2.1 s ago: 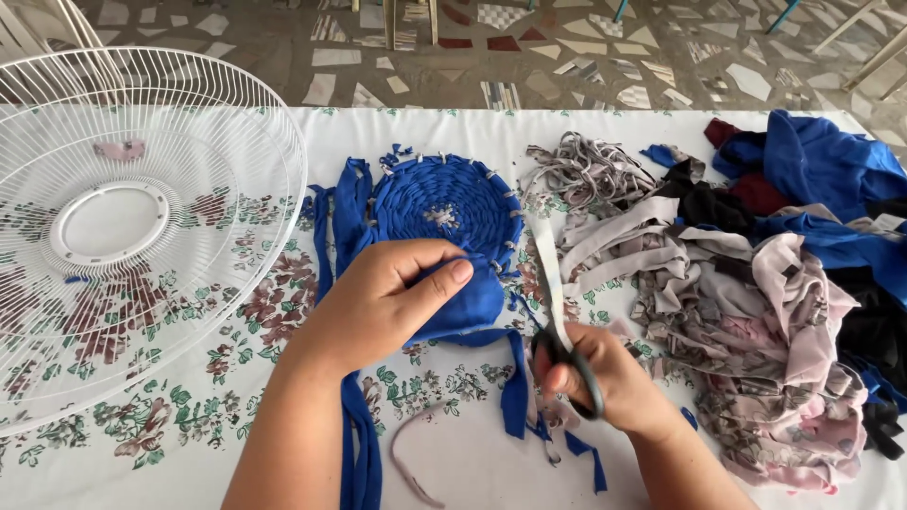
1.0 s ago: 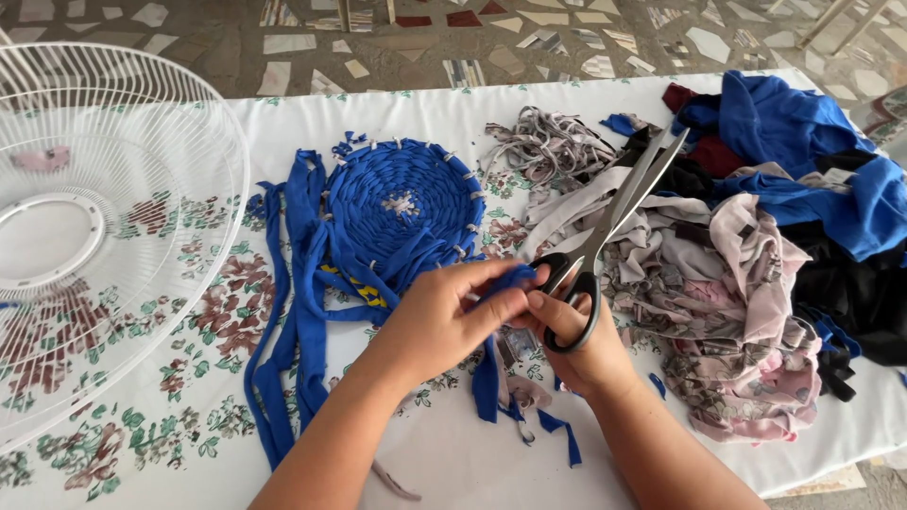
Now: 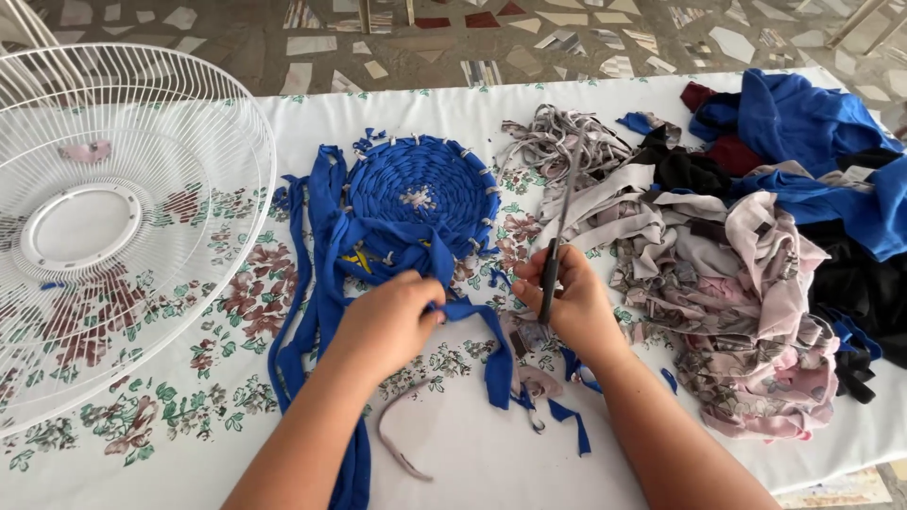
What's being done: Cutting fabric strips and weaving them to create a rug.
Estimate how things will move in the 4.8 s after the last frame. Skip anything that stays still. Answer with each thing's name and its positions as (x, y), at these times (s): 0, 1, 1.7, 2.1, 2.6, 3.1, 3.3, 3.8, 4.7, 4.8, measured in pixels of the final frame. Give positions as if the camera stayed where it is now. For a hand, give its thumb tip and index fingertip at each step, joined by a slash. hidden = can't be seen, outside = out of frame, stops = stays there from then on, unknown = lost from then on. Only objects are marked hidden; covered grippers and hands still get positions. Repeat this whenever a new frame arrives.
black-handled scissors: (556, 241) (522, 240) (375, 271) (314, 278) (299, 278) (314, 279) (318, 281) (340, 288) (332, 287) (331, 286)
bunch of blue fabric strips: (390, 262) (331, 305) (225, 372) stops
thin pink fabric strip: (381, 429) (381, 429) (381, 429) (449, 323) (501, 276) hidden hidden hidden hidden hidden
left hand: (432, 322)/(440, 313) (343, 284)/(335, 277) (392, 308)/(399, 279) (339, 320)/(346, 288) (318, 316)/(330, 279) (331, 319)/(345, 305) (332, 321)/(347, 298) (348, 328)/(366, 300) stops
right hand: (508, 288)/(533, 262) (517, 295)/(536, 266) (457, 281)/(470, 278) (485, 344)/(498, 294) (393, 349)/(395, 287) (532, 282)/(539, 260) (476, 326)/(499, 269) (539, 272)/(537, 235) (484, 198)/(487, 196) (499, 175)/(499, 180)

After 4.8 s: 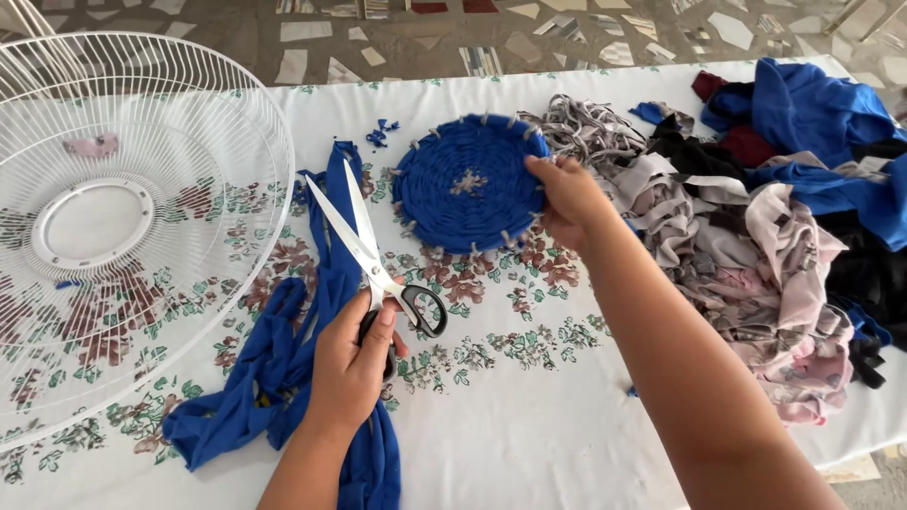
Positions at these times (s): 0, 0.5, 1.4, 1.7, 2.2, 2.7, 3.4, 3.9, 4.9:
black-handled scissors: (377, 273) (383, 275) (398, 280) (391, 275) (390, 278) (407, 277) (414, 280) (407, 282) (525, 277)
round blue woven mat: (469, 183) (578, 39) (376, 88) (510, 179) (580, 90) (495, 107) (432, 119) (400, 126) (400, 126)
bunch of blue fabric strips: (281, 361) (281, 361) (281, 361) (281, 361) (281, 361) (281, 361) (281, 361) (281, 361) (308, 329)
left hand: (392, 314)/(405, 291) (400, 317)/(411, 290) (411, 318)/(426, 288) (406, 316)/(419, 286) (404, 313)/(417, 285) (420, 317)/(437, 286) (427, 320)/(443, 299) (418, 318)/(432, 295) (306, 345)/(332, 325)
right hand: (534, 159)/(531, 164) (542, 94)/(544, 44) (428, 94)/(389, 69) (577, 156)/(544, 158) (668, 53)/(672, 16) (424, 245)/(413, 215) (432, 194)/(428, 152) (580, 192)/(575, 168) (527, 281)/(503, 270)

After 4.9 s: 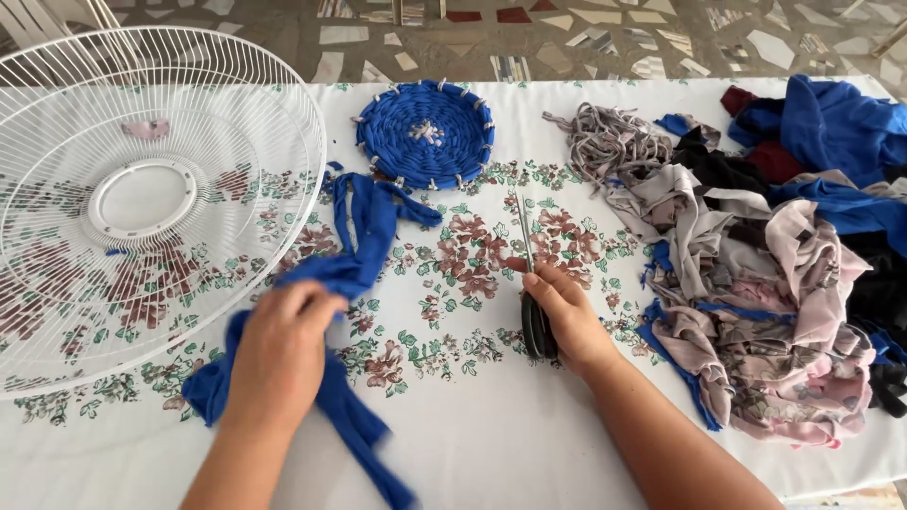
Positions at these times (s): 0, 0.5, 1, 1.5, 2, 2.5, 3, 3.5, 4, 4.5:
black-handled scissors: (531, 276) (525, 270) (581, 239) (570, 233) stops
bunch of blue fabric strips: (319, 305) (306, 286) (276, 304) (285, 251) stops
bundle of pink-grey fabric scraps: (758, 305) (758, 305) (758, 305) (758, 305) (739, 274) (744, 261) (756, 231) stops
black fabric piece: (719, 164) (719, 164) (719, 164) (719, 164) (719, 164) (719, 164) (719, 164) (653, 149) (740, 5) (726, 68)
left hand: (317, 323)/(343, 306) (399, 252)/(373, 214) (383, 311)/(351, 275) (547, 284)/(552, 278) (531, 274)/(539, 274) stops
right hand: (532, 279)/(510, 268) (517, 279)/(506, 285) (556, 272)/(592, 228) (687, 245)/(694, 210) (681, 264)/(670, 223) (766, 215)/(789, 183) (702, 270)/(718, 219) (654, 181)/(655, 169) outside (777, 12)/outside

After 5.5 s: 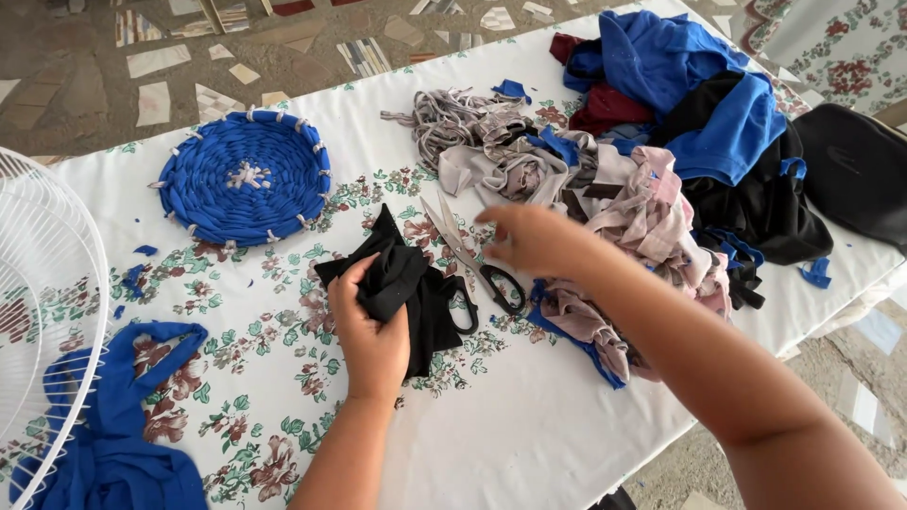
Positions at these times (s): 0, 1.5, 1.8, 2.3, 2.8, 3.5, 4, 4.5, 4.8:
bundle of pink-grey fabric scraps: (638, 241) (638, 241) (638, 241) (638, 241) (638, 241) (665, 97) (579, 171) (520, 180) (531, 207)
long black fabric strip: hidden (540, 97) (610, 28) (395, 255) hidden hidden hidden hidden hidden
left hand: (399, 294)/(378, 259) (406, 297)/(389, 265) (407, 291)/(388, 265) (412, 316)/(330, 255) (422, 311)/(413, 281) (421, 316)/(410, 287) (425, 314)/(415, 285) (408, 320)/(413, 283) (415, 311)/(413, 277)
right hand: (490, 251)/(480, 225) (552, 107)/(557, 98) outside (455, 326)/(417, 295) (688, 303)/(698, 210) (711, 59)/(768, 10) (722, 144)/(709, 109) (533, 224)/(504, 194) (577, 200)/(570, 158)

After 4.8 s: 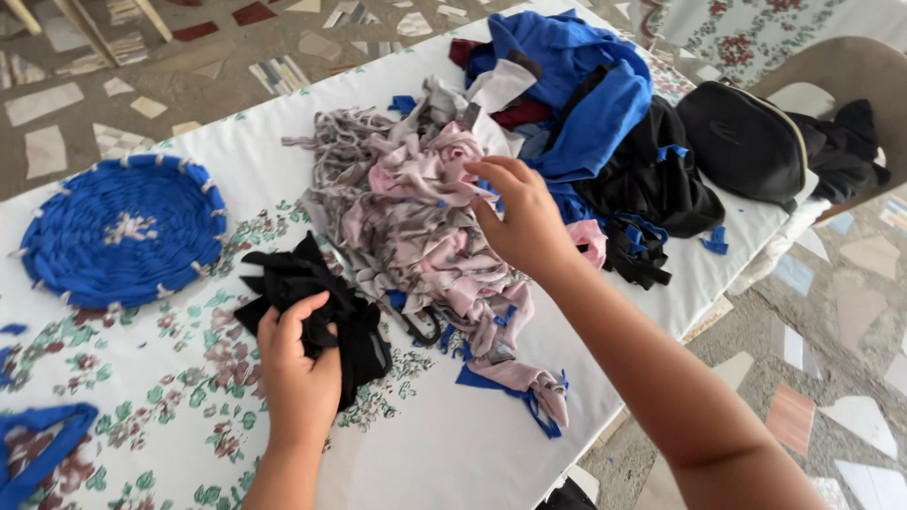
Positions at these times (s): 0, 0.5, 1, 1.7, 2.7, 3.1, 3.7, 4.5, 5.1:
black-handled scissors: (407, 316) (407, 316) (407, 316) (407, 316) (407, 316) (408, 322) (432, 312) (412, 329) (325, 335)
bundle of pink-grey fabric scraps: (432, 220) (439, 157) (458, 169) (454, 171) (486, 178) stops
black fabric piece: (319, 309) (306, 324) (304, 332) (323, 356) (295, 445) (60, 361) (276, 403) (261, 372) (281, 378)
left hand: (332, 336)/(325, 303) (336, 330)/(327, 297) (338, 335)/(330, 302) (329, 331)/(326, 309) (380, 435)/(308, 350) (154, 369)/(65, 355) (288, 442)/(265, 405) (238, 346)/(215, 325) (230, 397)/(219, 384)
right hand: (480, 207)/(467, 168) (477, 201)/(451, 178) (506, 330)/(481, 320) (429, 270)/(403, 237) (392, 472)/(368, 446) (402, 308)/(391, 291) (441, 327)/(428, 258) (422, 342)/(406, 248) (406, 271)/(402, 281)

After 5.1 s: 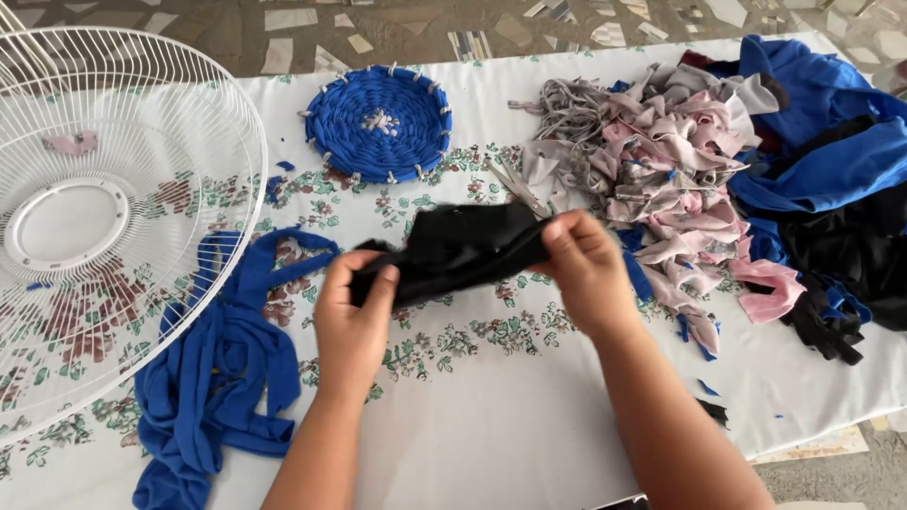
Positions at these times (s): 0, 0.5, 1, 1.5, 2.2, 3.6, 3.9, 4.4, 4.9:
black fabric piece: (453, 252) (387, 231) stops
long black fabric strip: hidden (491, 292) (518, 276) (427, 289) (370, 320) (457, 320) (452, 312) (462, 306) (466, 315)
left hand: (390, 272)/(385, 259) (504, 338)/(468, 272) (472, 356)/(481, 346) (386, 287)/(395, 225) (367, 302)/(397, 300) (490, 337)/(466, 291) (449, 304)/(458, 290) (456, 306)/(452, 298) (466, 324)/(447, 292)
right hand: (555, 226)/(546, 236) (523, 295)/(521, 272) (575, 230)/(586, 182) (472, 322)/(454, 320) (513, 337)/(505, 344) (486, 306)/(489, 311) (504, 277)/(491, 261) (491, 294)/(482, 296) (497, 293)/(476, 291)

